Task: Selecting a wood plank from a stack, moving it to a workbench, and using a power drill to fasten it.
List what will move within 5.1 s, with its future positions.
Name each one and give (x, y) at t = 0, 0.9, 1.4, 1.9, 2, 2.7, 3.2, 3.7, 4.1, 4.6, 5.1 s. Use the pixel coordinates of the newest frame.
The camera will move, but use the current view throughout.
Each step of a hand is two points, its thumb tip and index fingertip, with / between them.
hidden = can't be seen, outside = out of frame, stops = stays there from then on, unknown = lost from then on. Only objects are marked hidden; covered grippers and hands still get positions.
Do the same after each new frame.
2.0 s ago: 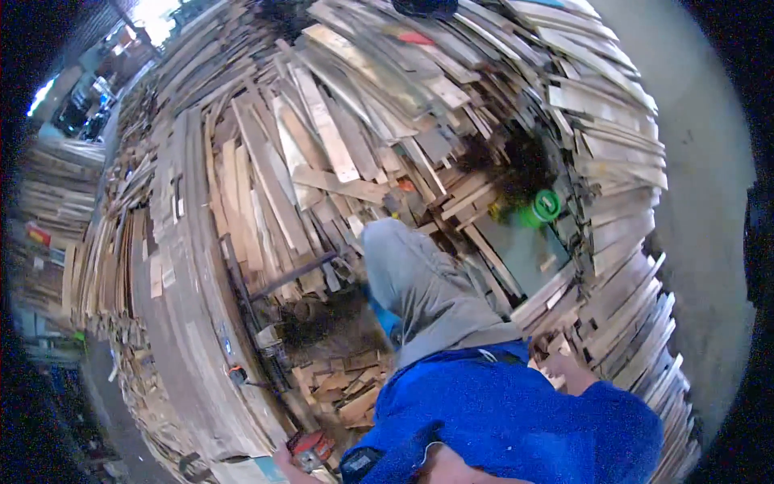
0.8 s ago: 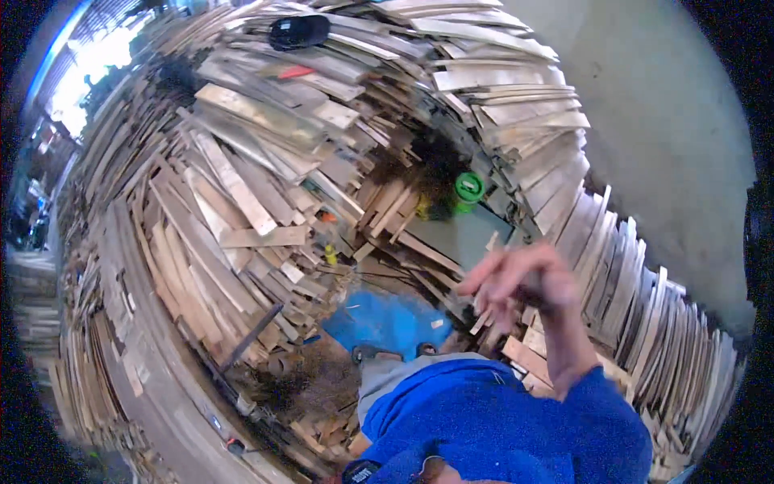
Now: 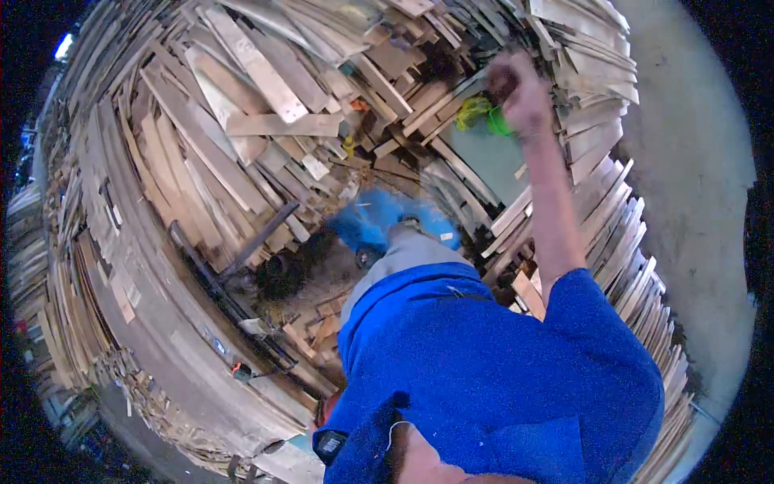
long light wood plank: hidden hidden hidden hidden hidden (591, 30) (591, 30) (591, 30) (581, 20) (593, 60) (604, 62)
left hand: (261, 420)/(258, 424) (273, 255)/(271, 252) (310, 293)/(308, 300) (335, 331)/(327, 324) (337, 324)/(331, 325) (319, 238)/(315, 249) (348, 204)/(341, 215) (345, 226)/(345, 240) (354, 222)/(348, 234) (346, 181)/(336, 186) (288, 129)/(280, 133)
right hand: (506, 65)/(496, 68) (469, 248)/(466, 250) (483, 278)/(484, 284) (427, 202)/(428, 203) (433, 208)/(434, 207) (474, 237)/(475, 250) (531, 96)/(524, 106) outside/(555, 23) (540, 15)/(542, 18) (574, 74)/(565, 78) (596, 97)/(579, 90)

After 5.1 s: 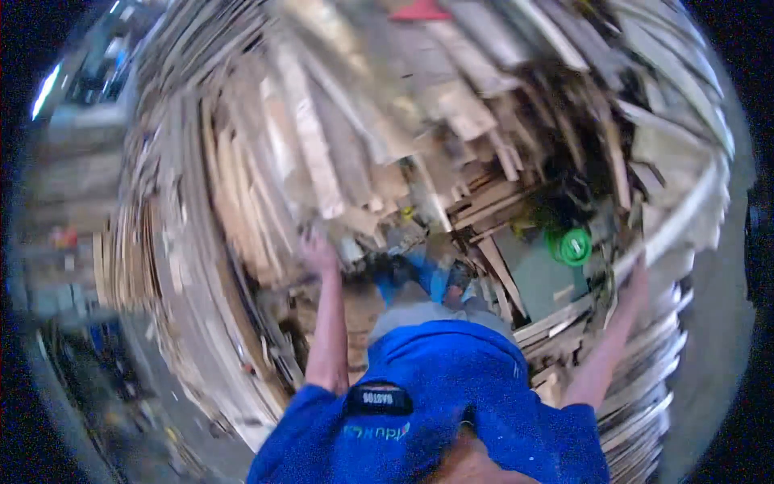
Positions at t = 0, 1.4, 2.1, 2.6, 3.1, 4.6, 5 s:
pale wood plank with nail holes: (311, 133) (312, 205) (331, 185) (356, 187) (374, 236) (271, 247) (301, 243)
long light wood plank: (681, 215) (328, 165) (330, 189) (346, 187) (368, 230) (250, 241) (290, 238)
left hand: (319, 230)/(314, 228) (314, 270)/(344, 258) (376, 262)/(368, 258) (363, 272)/(376, 267) (357, 205)/(382, 211) (226, 231)/(249, 215) (282, 221)/(301, 219)
right hand: (651, 262)/(637, 247) (363, 219)/(370, 204) (369, 231)/(370, 232) (382, 241)/(385, 254) (416, 320)/(436, 297) (439, 276)/(423, 276) (400, 327)/(421, 307)

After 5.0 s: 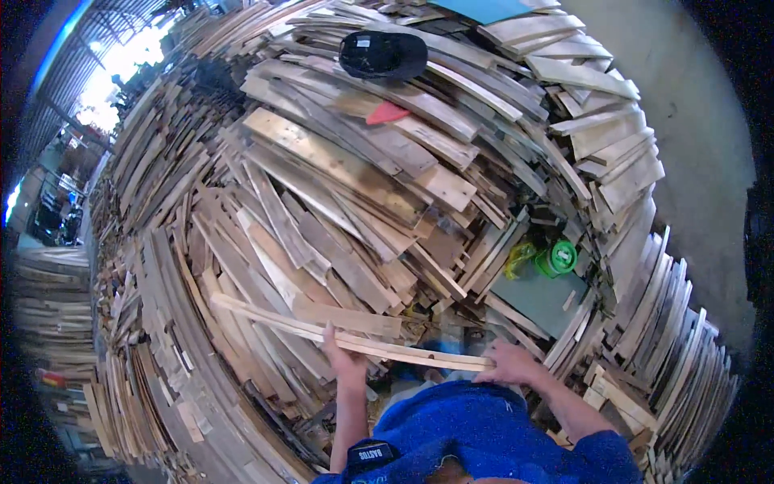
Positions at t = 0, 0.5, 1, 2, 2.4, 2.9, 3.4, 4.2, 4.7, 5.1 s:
pale wood plank with nail holes: (348, 345) (376, 252) (502, 10) (429, 46) stops
long light wood plank: (351, 336) (386, 238) (508, 3) (468, 32) stops
narrow whitish knotted plank: hidden hidden hidden hidden hidden (583, 120) (606, 126) (616, 166) (613, 163) (623, 170)
left hand: (324, 328)/(339, 323) (357, 261)/(358, 258) (411, 331)/(411, 333) (413, 398)/(413, 403) (410, 405)/(411, 412) (403, 405)/(405, 412) (409, 401)/(406, 412) (405, 374)/(403, 382) (407, 388)/(401, 397) (401, 376)/(400, 386)
right hand: (477, 380)/(483, 358) (498, 319)/(505, 321) (529, 47)/(529, 50) (479, 92)/(487, 77) (516, 83)/(525, 81) (578, 107)/(583, 118) (584, 135)/(579, 138) (594, 194)/(589, 199) (605, 211)/(600, 213) (607, 207)/(609, 216)

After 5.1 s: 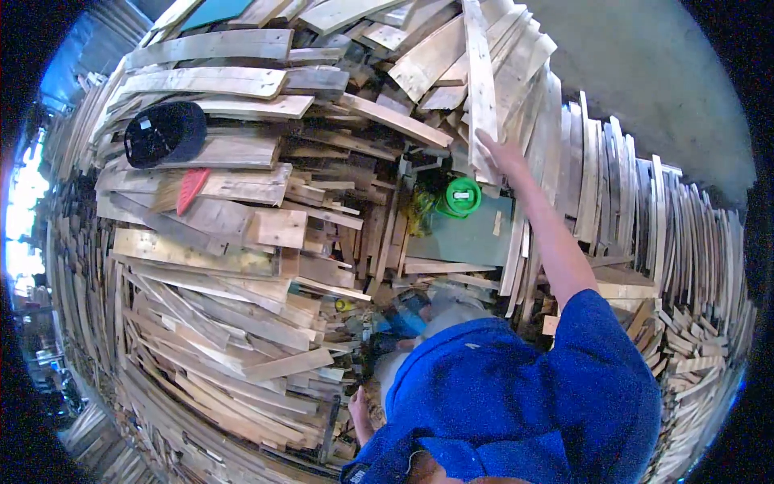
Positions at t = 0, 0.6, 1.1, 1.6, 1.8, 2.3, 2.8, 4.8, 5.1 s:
narrow whitish knotted plank: (481, 85) (462, 39) (207, 45) (195, 57) (195, 57) (185, 64) (181, 86) hidden hidden
left hand: (360, 387)/(366, 394) (370, 390)/(374, 394) (379, 391)/(381, 392) (445, 396)/(449, 400) (415, 405)/(425, 407) (424, 407)/(437, 406) (404, 402)/(410, 403) (506, 396)/(504, 399) (508, 391)/(501, 396)
right hand: (481, 135)/(491, 138) (477, 155)/(500, 125) (296, 78)/(290, 39) (250, 98)/(257, 77) (248, 83)/(254, 60) (262, 38)/(264, 27) (256, 92)/(256, 55) (398, 345)/(399, 342) (392, 334)/(394, 329)

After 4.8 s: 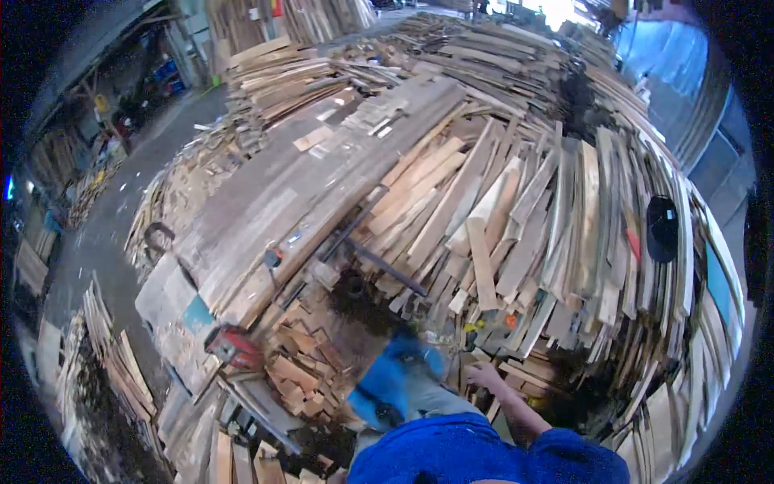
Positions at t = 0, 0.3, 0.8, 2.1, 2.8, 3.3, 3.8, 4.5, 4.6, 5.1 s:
weathered gray plank: (322, 273) (322, 273) (322, 273) (331, 275) (327, 277) (372, 270) (466, 214) (539, 197) (533, 179) (533, 179)
short tan wood board: (481, 264) (481, 264) (481, 264) (481, 264) (481, 264) (481, 264) (481, 264) (481, 264) (481, 264) (459, 227)
left hand: (337, 444)/(331, 440) (356, 451)/(349, 442) (372, 435)/(377, 438) (214, 309)/(210, 317) (204, 315)/(201, 326) (203, 311)/(198, 326) (207, 309)/(203, 320) (206, 313)/(206, 324) (210, 311)/(209, 324) (211, 316)/(207, 331)
right hand: (472, 369)/(471, 371) (470, 366)/(468, 368) (385, 237)/(386, 234) (334, 279)/(339, 257) (329, 288)/(335, 268) (417, 263)/(417, 247) (507, 238)/(507, 221) (494, 224)/(507, 223) (482, 257)/(496, 253) (444, 253)/(461, 255)

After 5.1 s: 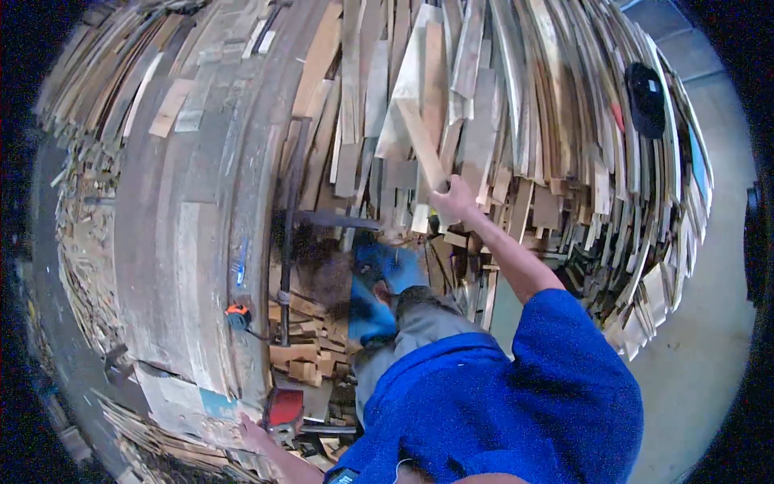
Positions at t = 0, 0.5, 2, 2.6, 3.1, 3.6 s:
short tan wood board: (422, 145) (457, 78) (500, 118) (500, 118) hidden hidden
gray-brown wood slat: (352, 79) hidden (386, 136) (391, 79) (485, 84) (489, 103)
left hand: (241, 413)/(248, 421) (249, 417)/(257, 420) (236, 420)/(235, 424) (237, 433)/(235, 431) (234, 423)/(235, 422) (242, 394)/(238, 400)
right hand: (432, 198)/(446, 187) (449, 102)/(473, 108) (386, 194)/(387, 186) (369, 134)/(390, 120) (458, 135)/(462, 138) (484, 226)/(488, 219)

